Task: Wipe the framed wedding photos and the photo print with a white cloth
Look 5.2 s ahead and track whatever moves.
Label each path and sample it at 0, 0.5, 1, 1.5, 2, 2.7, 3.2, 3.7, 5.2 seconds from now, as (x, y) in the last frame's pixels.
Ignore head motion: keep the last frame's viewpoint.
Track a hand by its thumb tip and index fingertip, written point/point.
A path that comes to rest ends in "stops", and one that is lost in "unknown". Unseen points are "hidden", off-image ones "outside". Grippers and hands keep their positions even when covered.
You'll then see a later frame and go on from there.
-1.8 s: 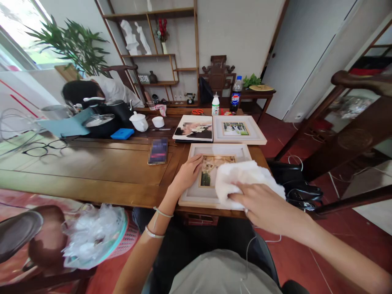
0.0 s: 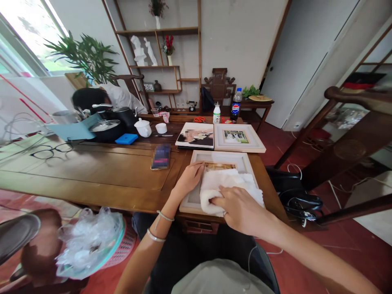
white cloth: (228, 188) (225, 188) (255, 191) (254, 151) (253, 189) (250, 167) (251, 165) (213, 152) (245, 156)
left hand: (203, 165)/(207, 165) (203, 168)/(207, 165) (205, 177)/(206, 166) (201, 171)/(206, 166) stops
right hand: (226, 208)/(211, 202) (220, 211)/(208, 207) (259, 219)/(238, 210) (253, 168)/(240, 160) (257, 212)/(237, 206) (252, 186)/(236, 179) (252, 184)/(237, 174) (211, 163)/(199, 160) (244, 172)/(232, 162)

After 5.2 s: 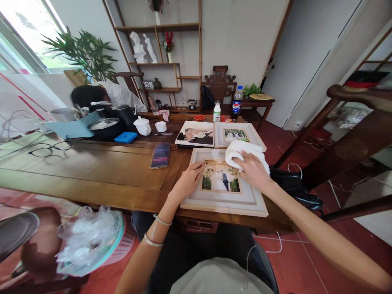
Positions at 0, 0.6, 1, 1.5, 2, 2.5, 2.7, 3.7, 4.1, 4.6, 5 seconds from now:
white cloth: (246, 156) (241, 187) (230, 176) (253, 189) (250, 157) (247, 178) (243, 152) (237, 151) (236, 194) (236, 154) (223, 189)
right hand: (245, 172)/(233, 161) (244, 212)/(225, 203) (224, 192)/(210, 184) (251, 213)/(233, 203) (249, 173)/(236, 166) (252, 197)/(234, 186) (248, 171)/(236, 159) (237, 165)/(223, 157) (247, 216)/(219, 213) (231, 169)/(218, 160) (208, 209)/(199, 200)

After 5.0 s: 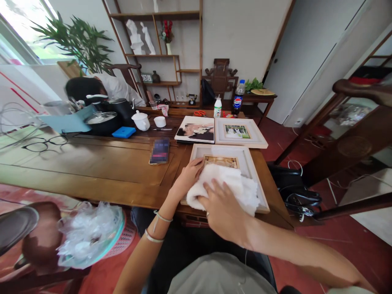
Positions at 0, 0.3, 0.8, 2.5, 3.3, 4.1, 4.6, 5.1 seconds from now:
white cloth: (224, 185) (232, 185) (255, 162) hidden (216, 146) (220, 146) (247, 149) (244, 174)
right hand: (208, 206)/(199, 197) (221, 209)/(209, 201) (256, 181)/(241, 171) unknown

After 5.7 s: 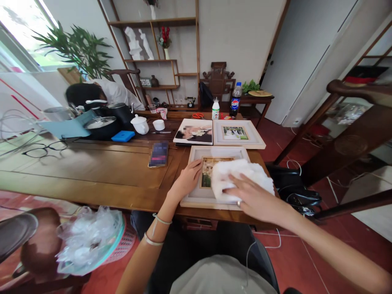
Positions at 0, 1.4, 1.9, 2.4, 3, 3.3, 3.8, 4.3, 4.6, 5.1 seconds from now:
white cloth: (241, 180) (239, 151) (234, 194) (239, 150) (234, 189) (240, 150) (230, 194) (240, 153) (223, 182) (253, 183)
right hand: (242, 199)/(221, 194) (241, 168)/(226, 158) (234, 224)/(215, 213) (227, 162)/(224, 154) (225, 211)/(215, 202) (226, 159)/(224, 150) (220, 218)/(209, 212) (228, 164)/(223, 155) (203, 198)/(198, 189) (252, 205)/(237, 200)

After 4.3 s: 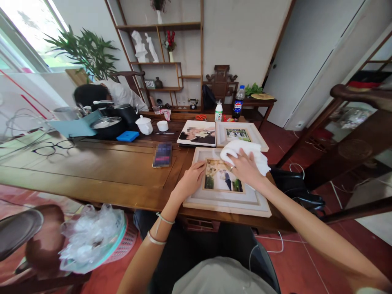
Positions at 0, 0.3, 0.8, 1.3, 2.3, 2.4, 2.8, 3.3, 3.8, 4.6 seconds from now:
white cloth: (244, 155) (227, 184) (257, 185) (242, 152) (231, 166) (229, 180) (248, 180) (219, 151) (253, 151) (249, 156)
right hand: (232, 166)/(227, 157) (208, 198)/(202, 190) (257, 207)/(241, 202) (231, 164)/(225, 158) (225, 186)/(212, 178) (225, 205)/(209, 197) (245, 203)/(228, 194) (219, 165)/(207, 158) (251, 165)/(238, 161) (240, 168)/(232, 158)

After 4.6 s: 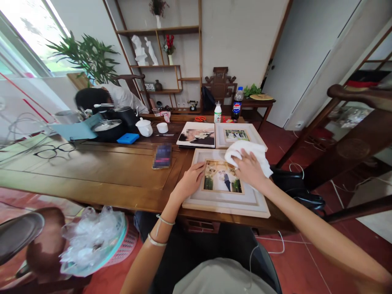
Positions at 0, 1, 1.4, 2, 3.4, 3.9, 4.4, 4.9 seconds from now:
white cloth: (247, 157) (240, 153) (238, 196) (236, 158) (228, 185) (237, 192) (230, 147) (249, 155)
right hand: (238, 169)/(230, 158) (229, 164)/(223, 156) (243, 218)/(221, 213) (237, 174)/(220, 168) (219, 209)/(205, 199) (232, 219)/(217, 209) (228, 162)/(216, 154) (248, 168)/(234, 166)

